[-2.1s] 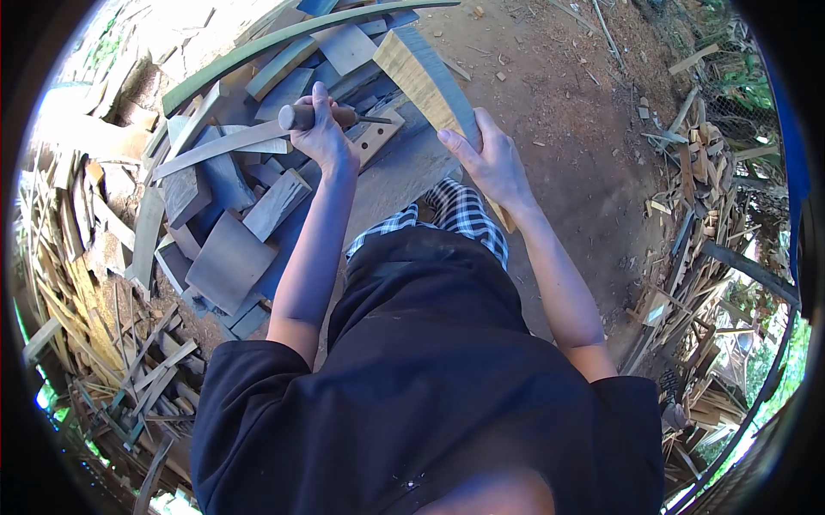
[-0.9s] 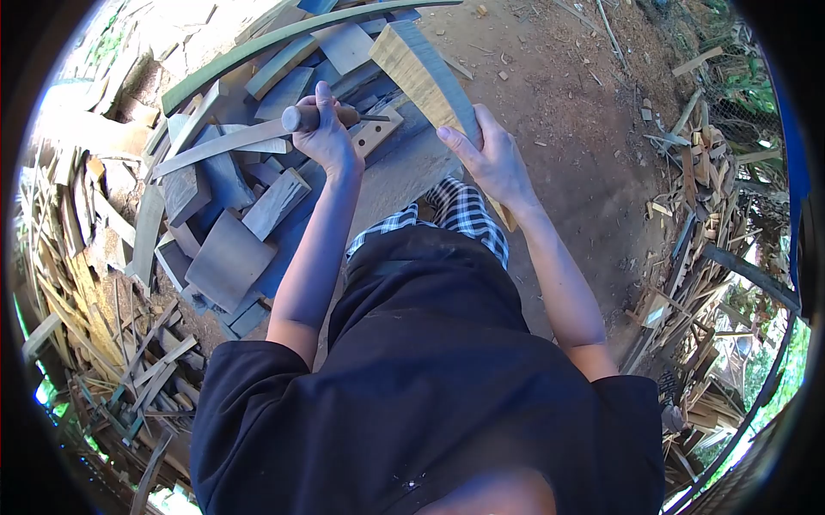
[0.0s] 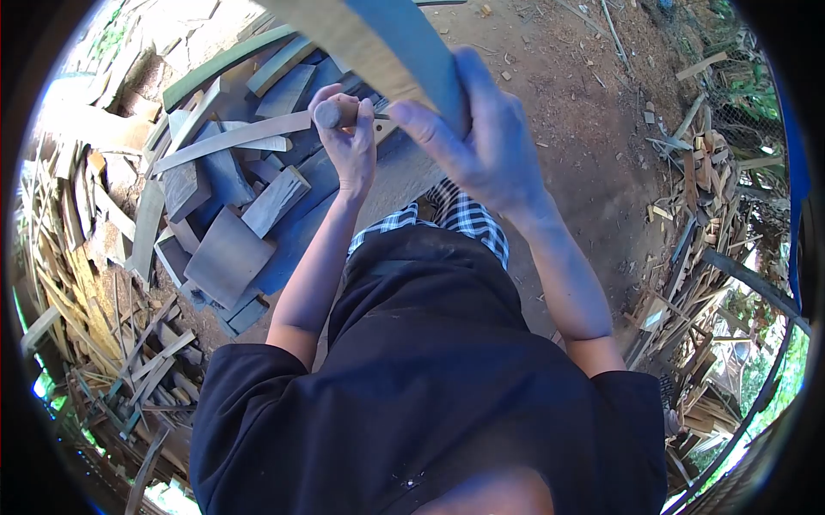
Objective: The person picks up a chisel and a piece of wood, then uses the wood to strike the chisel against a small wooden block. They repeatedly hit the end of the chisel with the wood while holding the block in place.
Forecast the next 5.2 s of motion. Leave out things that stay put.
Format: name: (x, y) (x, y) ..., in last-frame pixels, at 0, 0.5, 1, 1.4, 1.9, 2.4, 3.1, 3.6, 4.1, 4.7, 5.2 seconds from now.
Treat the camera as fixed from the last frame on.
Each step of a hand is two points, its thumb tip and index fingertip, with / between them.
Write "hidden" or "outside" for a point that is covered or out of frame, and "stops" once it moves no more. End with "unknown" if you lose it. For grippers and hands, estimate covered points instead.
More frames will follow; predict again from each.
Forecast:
wooden-handled chisel: (343, 115) (338, 117) (333, 118) (314, 116) (411, 34) (414, 46) (411, 48) (423, 58) (413, 70) (405, 84) (349, 82)
tapered wooden wedge: (397, 58) (348, 112) (375, 95) (476, 123) (500, 133) (502, 136) (497, 135) (504, 117) (453, 49) (432, 62) (481, 106)
left hand: (368, 102)/(346, 92) (389, 119)/(367, 109) (370, 107)/(343, 95) (279, 97)/(281, 106) (439, 31)/(421, 23) (453, 43)/(431, 37) (445, 49)/(421, 42) (452, 60)/(429, 48) (440, 77)/(428, 53) (439, 87)/(427, 60) (353, 53)/(348, 57)
right hand: (396, 112)/(429, 84) (372, 150)/(396, 104) (396, 143)/(430, 115) (477, 155)/(495, 153) (496, 160)/(508, 164) (499, 165)/(509, 171) (492, 164)/(504, 167) (500, 145)/(512, 147) (450, 99)/(484, 81) (441, 108)/(477, 92) (480, 140)/(496, 141)

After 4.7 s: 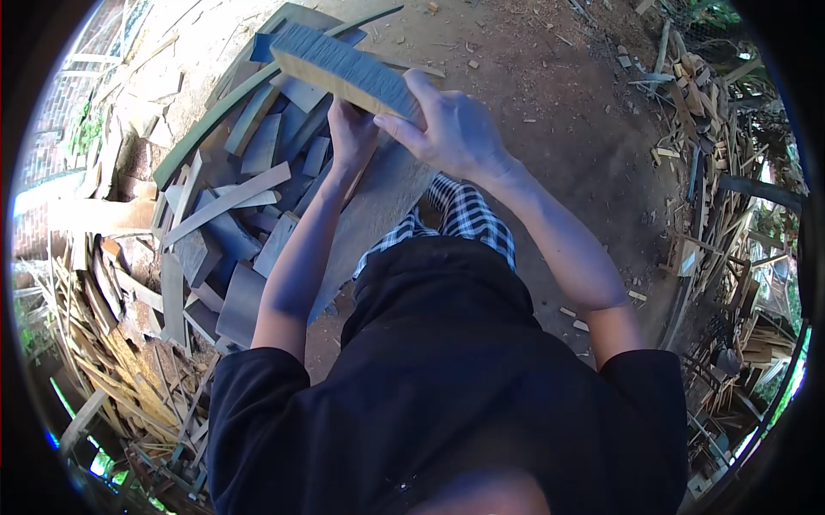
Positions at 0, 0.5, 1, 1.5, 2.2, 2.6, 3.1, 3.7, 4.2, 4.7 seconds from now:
wooden-handled chisel: (356, 108) (306, 122) (303, 123) (309, 119) (306, 129) (295, 127) (283, 124) (428, 149) (433, 158) (435, 157)
tapered wooden wedge: (361, 82) (428, 105) (427, 111) (416, 108) (286, 86) (294, 128) (407, 118) (492, 116) (487, 119) (478, 120)
left hand: (388, 99)/(368, 79) (300, 95)/(298, 100) (299, 98)/(293, 102) (314, 95)/(308, 101) (326, 109)/(315, 111) (335, 114)/(323, 108) (297, 103)/(288, 111) (454, 162)/(453, 136) (463, 177)/(450, 152) (468, 183)/(455, 149)
right hand: (383, 121)/(414, 94) (435, 138)/(456, 133) (431, 143)/(453, 140) (423, 140)/(445, 132) (309, 134)/(329, 84) (328, 159)/(350, 116) (418, 151)/(435, 137) (494, 132)/(495, 146) (492, 135)/(493, 146) (482, 139)/(487, 150)

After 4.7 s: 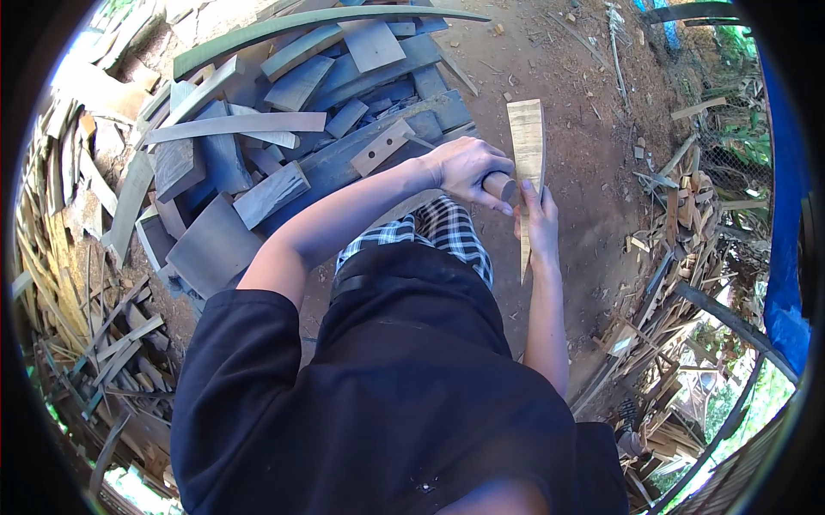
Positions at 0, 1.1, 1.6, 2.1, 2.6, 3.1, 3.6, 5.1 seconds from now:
wooden-handled chisel: (480, 176) (462, 147) (450, 154) (452, 154) (464, 148) (473, 165) (465, 158) (459, 157)
tapered wooden wedge: (528, 161) (580, 125) (505, 140) (513, 136) (509, 146) (551, 164) (534, 150) (488, 153)
left hand: (501, 214)/(499, 177) (482, 160)/(475, 142) (477, 170)/(464, 145) (476, 165)/(466, 146) (490, 155)/(486, 134) (494, 177)/(493, 159) (493, 160)/(482, 152) (485, 155)/(472, 150)
right hand: (526, 180)/(521, 190) (559, 163)/(555, 164) (481, 203)/(513, 177) (485, 202)/(519, 176) (496, 193)/(520, 178) (531, 201)/(544, 204) (516, 191)/(534, 185) (482, 203)/(509, 185)

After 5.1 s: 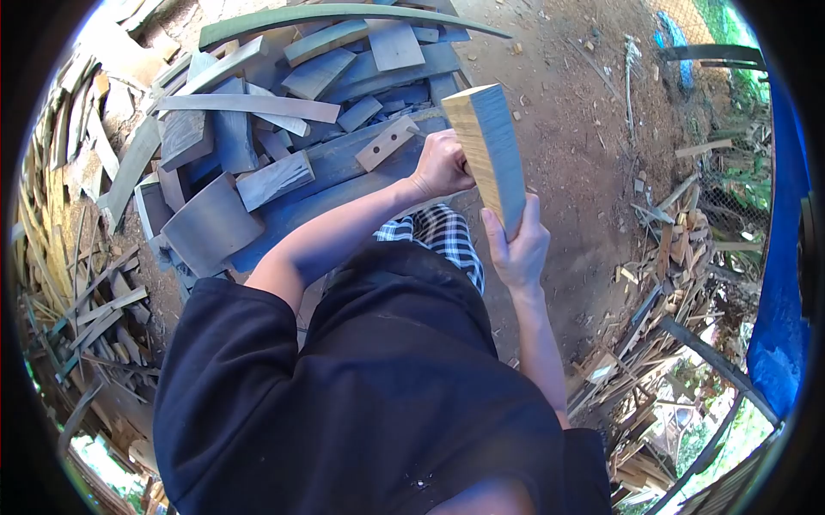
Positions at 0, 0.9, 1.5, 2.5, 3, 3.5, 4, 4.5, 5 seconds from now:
wooden-handled chisel: (467, 165) (437, 123) (401, 73) (445, 92) (447, 90) (445, 91) (440, 103) (446, 99) (418, 86)
tapered wooden wedge: (495, 164) (492, 145) (513, 162) (516, 166) (514, 160) (552, 124) (522, 93) (507, 114) (530, 136)
left hand: (492, 166)/(480, 159) (470, 126)/(463, 111) (430, 73)/(410, 51) (468, 115)/(460, 70) (467, 113)/(461, 70) (464, 113)/(462, 74) (459, 123)/(456, 83) (465, 120)/(467, 78) (448, 104)/(437, 86)
right hand: (484, 210)/(512, 196) (479, 196)/(504, 186) (500, 202)/(513, 203) (501, 204)/(515, 204) (497, 199)/(515, 197) (534, 166)/(543, 171) (483, 131)/(514, 123) (500, 158)/(512, 161) (517, 173)/(523, 179)

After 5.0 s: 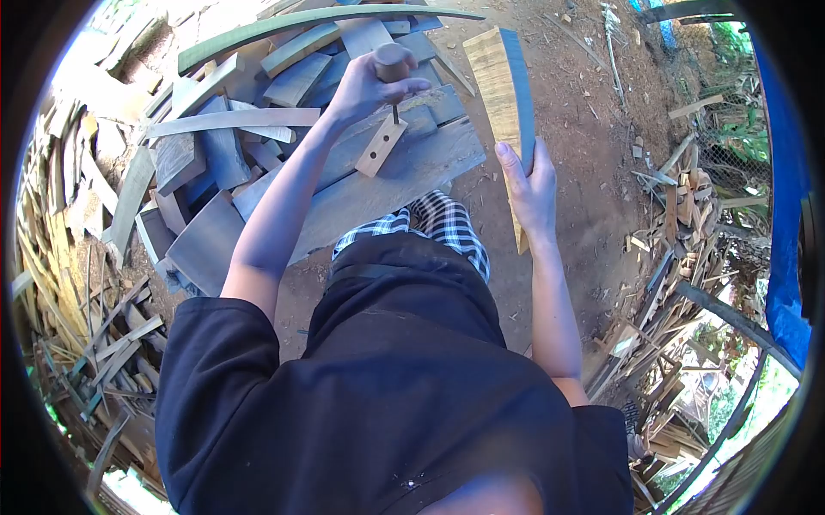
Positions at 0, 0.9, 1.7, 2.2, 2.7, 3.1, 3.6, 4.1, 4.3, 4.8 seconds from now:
wooden-handled chisel: (392, 75) (349, 88) (393, 97) (385, 107) (383, 104) (329, 94) (430, 71) (481, 167) (478, 163) (476, 157)
tapered wooden wedge: (509, 106) (500, 114) (516, 58) (395, 75) (405, 80) (483, 131) (503, 140) (520, 155) (517, 152) (514, 148)
left hand: (424, 88)/(411, 72) (369, 68)/(361, 72) (432, 102)/(414, 103) (425, 112)/(426, 101) (421, 111)/(420, 99) (315, 56)/(316, 71) (470, 72)/(460, 67) (491, 185)/(500, 170) (487, 182)/(497, 165) (486, 178)/(494, 161)
right hand: (501, 144)/(510, 150) (493, 146)/(499, 155) (485, 90)/(505, 83) (418, 133)/(455, 103) (425, 137)/(457, 118) (481, 170)/(497, 169) (497, 178)/(513, 180) (510, 188)/(530, 193) (507, 186)/(528, 190) (505, 183)/(525, 187)

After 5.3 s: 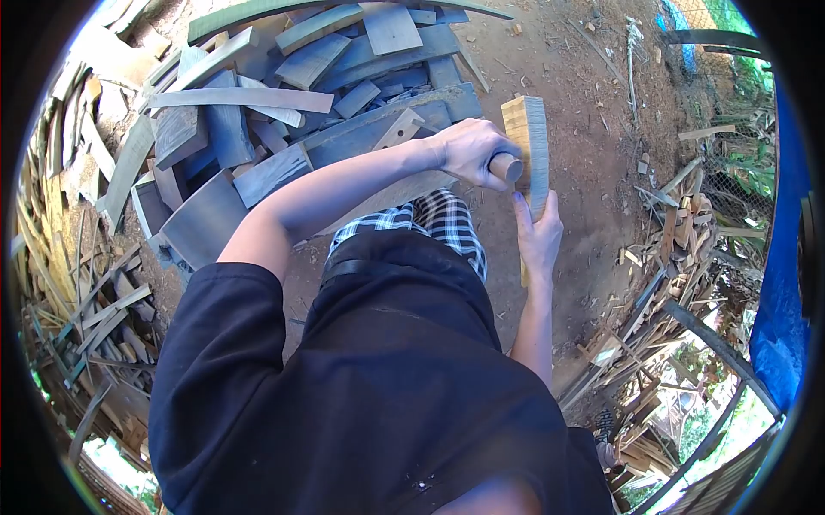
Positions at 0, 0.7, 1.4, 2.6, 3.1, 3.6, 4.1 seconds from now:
wooden-handled chisel: (490, 160) (481, 151) (482, 157) (473, 142) (466, 147) (470, 160) (453, 125)
tapered wooden wedge: (530, 158) (530, 153) (533, 158) (634, 190) (512, 154) (571, 191) (502, 144)
left hand: (502, 185)/(507, 167) (498, 164)/(495, 143) (495, 176)/(502, 157) (483, 157)/(483, 141) (485, 160)/(492, 146) (476, 178)/(489, 163) (473, 140)/(474, 121)
right hand: (517, 193)/(533, 199) (517, 188)/(533, 194) (519, 192)/(533, 199) (597, 228)/(587, 207) (502, 204)/(522, 189) (538, 235)/(551, 217) (487, 194)/(511, 183)

